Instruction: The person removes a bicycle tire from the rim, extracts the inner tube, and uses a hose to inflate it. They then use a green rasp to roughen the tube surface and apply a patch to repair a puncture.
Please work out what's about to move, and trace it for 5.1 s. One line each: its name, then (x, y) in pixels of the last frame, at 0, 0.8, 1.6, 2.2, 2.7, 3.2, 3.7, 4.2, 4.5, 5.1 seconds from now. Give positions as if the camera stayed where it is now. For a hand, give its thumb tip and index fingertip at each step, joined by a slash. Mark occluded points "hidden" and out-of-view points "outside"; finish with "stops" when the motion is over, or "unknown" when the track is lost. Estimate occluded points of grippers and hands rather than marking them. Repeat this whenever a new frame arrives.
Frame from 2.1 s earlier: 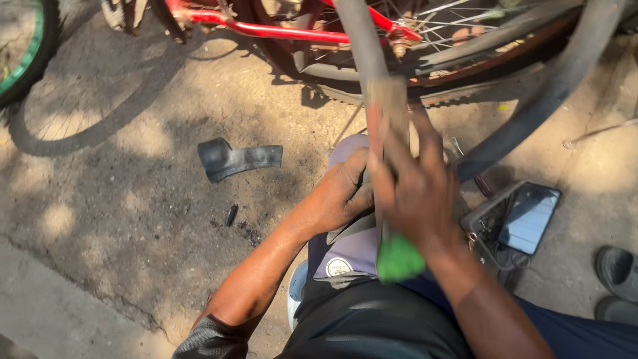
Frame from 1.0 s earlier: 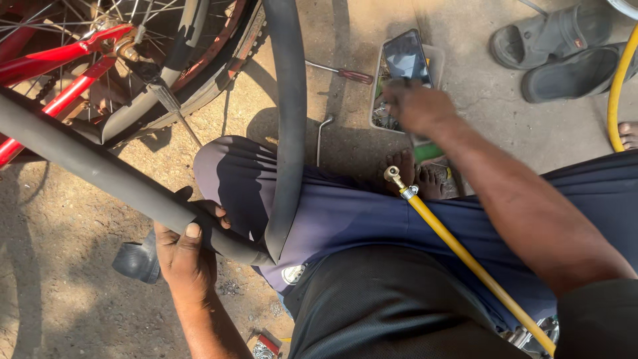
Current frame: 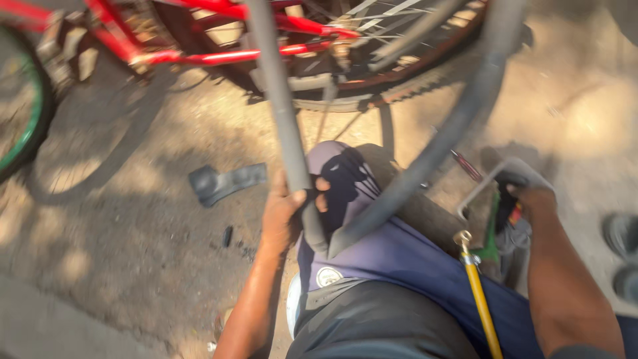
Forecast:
grey rubber inner tube: (291, 150) (313, 135) (309, 145) (311, 144) (321, 140) (327, 142) (328, 142) (328, 145) (317, 147) (319, 150)
red and yellow glue tube: (516, 211) (421, 129) (367, 167) (367, 168) (360, 129) (365, 135) (364, 137) (380, 139) (380, 159) (381, 161)
left hand: (303, 190)/(306, 165) (331, 190)/(335, 178) (334, 178)/(331, 189) (330, 177)/(335, 185) (352, 181)/(343, 189) (358, 186)/(349, 187) (361, 186)/(350, 188) (359, 185)/(350, 186) (347, 187)/(342, 178) (351, 193)/(341, 181)
right hand: (497, 183)/(517, 197) (463, 118)/(439, 106) (392, 146)/(375, 146) (391, 146)/(376, 145) (381, 111)/(390, 92) (387, 116)/(391, 102) (388, 121)/(395, 105) (409, 120)/(409, 112) (404, 131)/(395, 129) (393, 140)/(391, 134)

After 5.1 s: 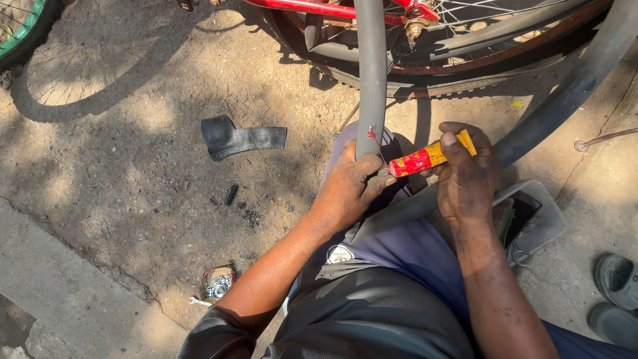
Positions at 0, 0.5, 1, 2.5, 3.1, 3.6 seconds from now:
grey rubber inner tube: (371, 130) (362, 127) (376, 131) (378, 126) (337, 133) (341, 132)
red and yellow glue tube: (431, 157) (475, 176) (418, 139) (406, 145) (609, 251) hidden
left hand: (393, 181)/(383, 167) (364, 157)/(362, 136) (390, 172)/(382, 137) (392, 175)/(386, 143) (360, 171)/(349, 153) (361, 170)/(352, 151)
right hand: (448, 138)/(445, 132) (466, 134)/(459, 114) (419, 165)/(376, 138) (404, 169)/(366, 139) (578, 228)/(580, 208) (531, 237)/(531, 226)

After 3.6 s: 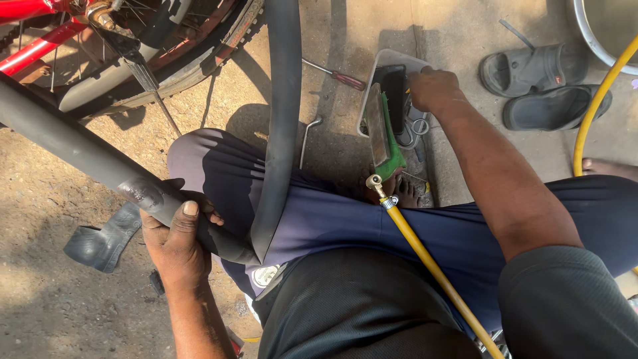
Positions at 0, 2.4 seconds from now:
grey rubber inner tube: (138, 187) (87, 183)
green-handled rasp: (383, 132) (457, 94)
black smartphone: (393, 95) (430, 27)
left hand: (195, 202)/(176, 186) (146, 203)/(137, 183)
right hand: (421, 93)/(416, 82) (422, 73)/(432, 62)

